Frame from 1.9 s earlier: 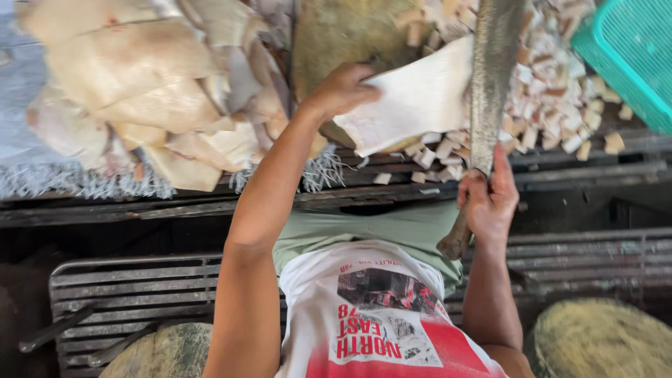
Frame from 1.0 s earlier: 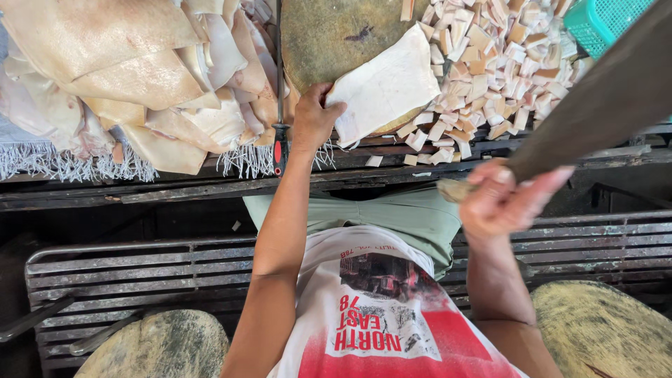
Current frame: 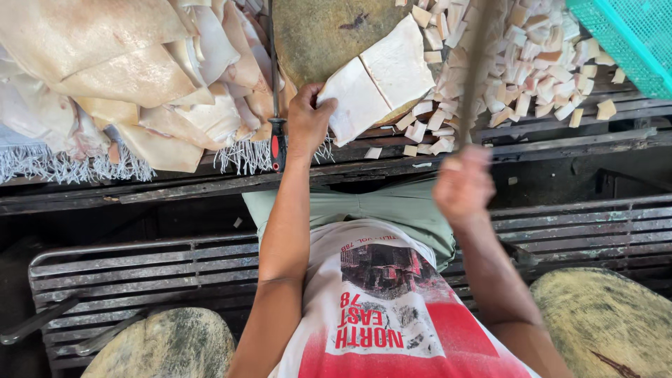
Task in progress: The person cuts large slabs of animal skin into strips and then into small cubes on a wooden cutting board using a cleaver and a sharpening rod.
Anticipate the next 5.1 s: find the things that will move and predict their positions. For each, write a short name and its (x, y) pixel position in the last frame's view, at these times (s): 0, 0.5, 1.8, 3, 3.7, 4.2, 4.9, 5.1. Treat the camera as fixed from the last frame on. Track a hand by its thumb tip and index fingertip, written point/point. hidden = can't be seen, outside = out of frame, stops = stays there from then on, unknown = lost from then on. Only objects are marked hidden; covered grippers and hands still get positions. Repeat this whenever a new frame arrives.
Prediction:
long steel cleaver: (475, 84) (408, 86) (574, 86) (382, 91) (384, 77) (362, 74) (532, 74) (372, 98)
white slab of skin: (376, 80) (339, 95) (356, 89) (345, 100) (351, 88) (352, 94) (356, 106) (349, 104)
left hand: (333, 100)/(327, 89) (330, 88)/(332, 71) (331, 82)/(323, 69) (324, 87)/(322, 77) (319, 84)/(309, 74) (344, 89)/(316, 56) (341, 101)/(337, 89) (333, 96)/(328, 88)
right hand: (445, 156)/(452, 137) (434, 175)/(441, 144) (468, 152)/(505, 128) (415, 163)/(417, 131) (416, 155)/(427, 118) (403, 159)/(400, 124) (473, 157)/(520, 141) (412, 171)/(411, 137)

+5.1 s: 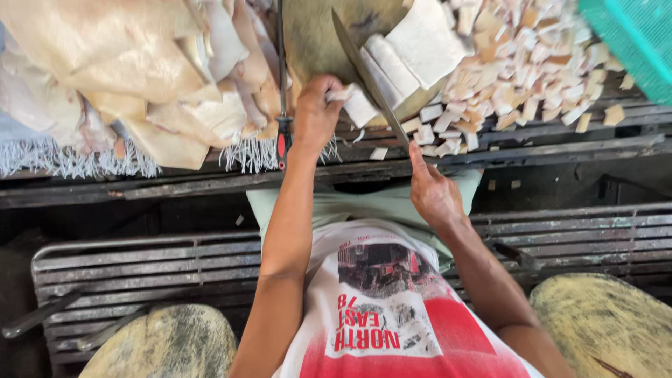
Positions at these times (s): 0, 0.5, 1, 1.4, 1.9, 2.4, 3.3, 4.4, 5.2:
long steel cleaver: (380, 100) (465, 101) (452, 87) (447, 76) (495, 77) (427, 70) (420, 93) (383, 83) (466, 83)
square piece of white skin: (427, 42) (427, 42) (427, 42) (427, 42) (451, 50) (388, 85) (380, 111) (369, 95) hidden
bunch of skin strips: (386, 69) (405, 87) (395, 98) (344, 2) (327, 7) stops
left hand: (342, 96)/(337, 88) (388, 121)/(424, 65) (379, 106)/(391, 81) (357, 22)/outside (447, 49)/(422, 10) (380, 94)/(361, 86) (372, 108)/(359, 93) (363, 104)/(335, 74) (384, 99)/(432, 66)
right hand: (418, 173)/(417, 139) (458, 161)/(479, 130) (447, 153)/(465, 124) (442, 142)/(459, 109) (474, 147)/(500, 118) (443, 158)/(455, 125) (440, 169)/(450, 136) (418, 173)/(421, 137) (458, 151)/(478, 119)

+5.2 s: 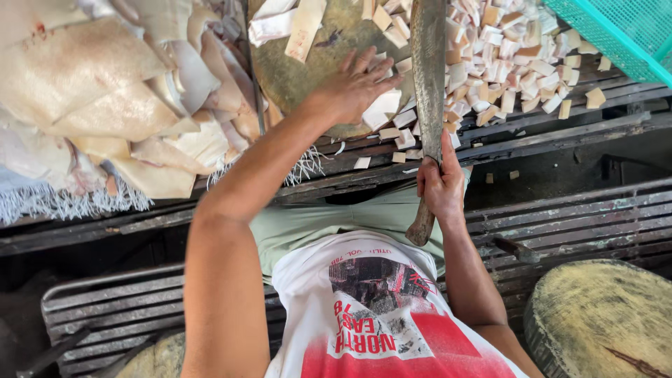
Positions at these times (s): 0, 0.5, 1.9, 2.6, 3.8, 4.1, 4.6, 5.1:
long steel cleaver: (429, 94) (431, 94) (399, 98) (441, 86) (378, 109) (416, 77) (417, 98) (393, 83)
bunch of white skin strips: (382, 103) (375, 94) (297, 40) (297, 40) (297, 40) hidden hidden hidden
wide pinkish skin strip: hidden hidden (309, 53) (309, 53) (309, 53) (314, 44) (376, 110) (372, 110)
left hand: (352, 117)/(395, 81) (365, 110)/(368, 86) (372, 135)/(367, 101) (363, 134)/(359, 116) (301, 82)/(283, 58) (309, 75)/(297, 54) (341, 133)/(358, 121) (335, 137)/(348, 122)
right hand: (430, 162)/(446, 129) (426, 158)/(445, 129) (422, 178)/(430, 145) (447, 173)/(468, 142) (423, 206)/(426, 173) (443, 161)/(447, 132) (431, 177)/(443, 145) (428, 176)/(428, 143)

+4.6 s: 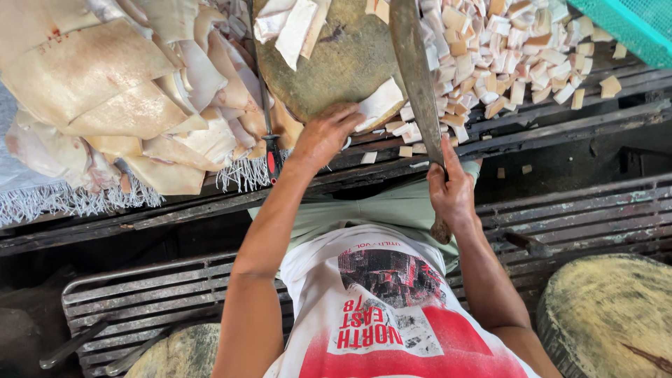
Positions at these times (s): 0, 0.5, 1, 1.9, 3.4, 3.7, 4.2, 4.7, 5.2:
long steel cleaver: (420, 89) (396, 75) (383, 86) (472, 84) (466, 81) (414, 119) (438, 85) (495, 84) (393, 90)
white skin strip: (295, 31) (295, 31) (295, 31) (295, 31) (371, 107) (374, 109) (374, 106) (370, 103) hidden
left hand: (345, 128)/(361, 114) (338, 132)/(351, 116) (344, 130)/(355, 114) (346, 125)/(354, 116) (358, 114)/(351, 102) (359, 119)/(352, 106) (365, 117)/(354, 104) (365, 116)/(351, 97) (302, 66)/(287, 51)
right hand: (436, 169)/(448, 137) (433, 168)/(432, 135) (425, 174)/(421, 141) (453, 168)/(471, 149) (471, 155)/(491, 122) (447, 174)/(460, 149) (438, 172)/(453, 145) (464, 181)/(499, 163) (431, 192)/(438, 158)

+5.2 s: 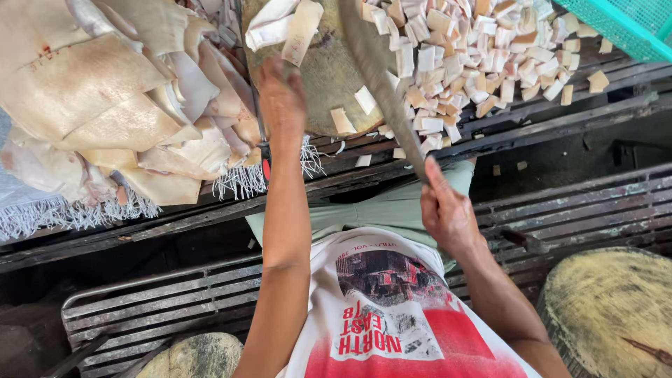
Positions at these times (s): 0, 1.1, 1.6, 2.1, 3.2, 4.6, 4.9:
long steel cleaver: (383, 92) (435, 84) (401, 78) (385, 82) (388, 95) (442, 82) (373, 95)
tan skin strip: (301, 33) (369, 112) (365, 112) (362, 113) (351, 120) hidden hidden
white skin strip: (268, 34) (268, 34) (268, 34) (268, 34) (268, 34) (359, 106) (358, 107)
left hand: (291, 73)/(276, 60) (340, 132)/(352, 118) (354, 140)/(356, 126) (356, 141)/(353, 125) (327, 106)/(324, 97) (355, 134)/(348, 105) (350, 128)/(344, 103)
right hand: (426, 193)/(431, 158) (451, 162)/(468, 130) (434, 175)/(437, 142) (430, 174)/(432, 143) (424, 183)/(428, 149) (458, 157)/(472, 125) (426, 171)/(424, 139)

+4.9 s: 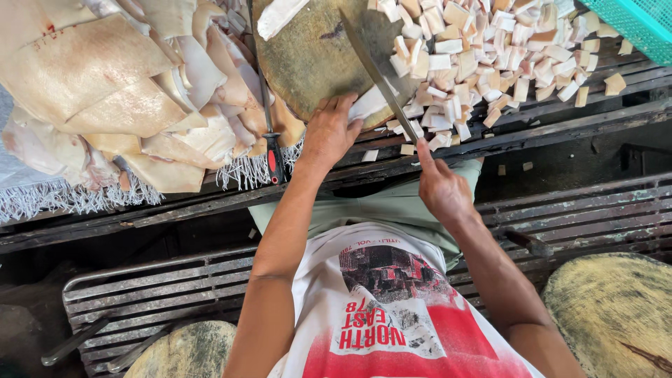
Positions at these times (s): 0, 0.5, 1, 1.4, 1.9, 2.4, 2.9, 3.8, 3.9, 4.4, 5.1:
long steel cleaver: (383, 89) (378, 102) (371, 97) (424, 79) (369, 105) (409, 78) (490, 75) (404, 70) (460, 74) (467, 79) (369, 125)
white skin strip: (370, 102) (363, 104) (358, 110) (357, 109) (356, 110) hidden hidden hidden hidden hidden hidden
thick white skin strip: (280, 15) (280, 15) (280, 15) (280, 15) (280, 15) (320, 26) (368, 99) (361, 103) (361, 103) (355, 109) (361, 107)
left hand: (358, 123)/(353, 97) (358, 123)/(349, 99) (357, 126)/(349, 105) (361, 128)/(345, 110) (286, 63)/(276, 39) (310, 52)/(306, 30) (360, 111)/(355, 96) (356, 124)/(348, 101) (358, 122)/(349, 99) (360, 126)/(344, 104) (341, 120)/(331, 107)
right hand: (433, 170)/(433, 138) (425, 176)/(426, 147) (423, 181)/(422, 149) (436, 166)/(438, 162) (424, 192)/(423, 159) (444, 158)/(447, 129) (479, 162)/(505, 136) (443, 175)/(450, 140) (464, 171)/(483, 140) (464, 180)/(486, 153) (434, 194)/(426, 166)

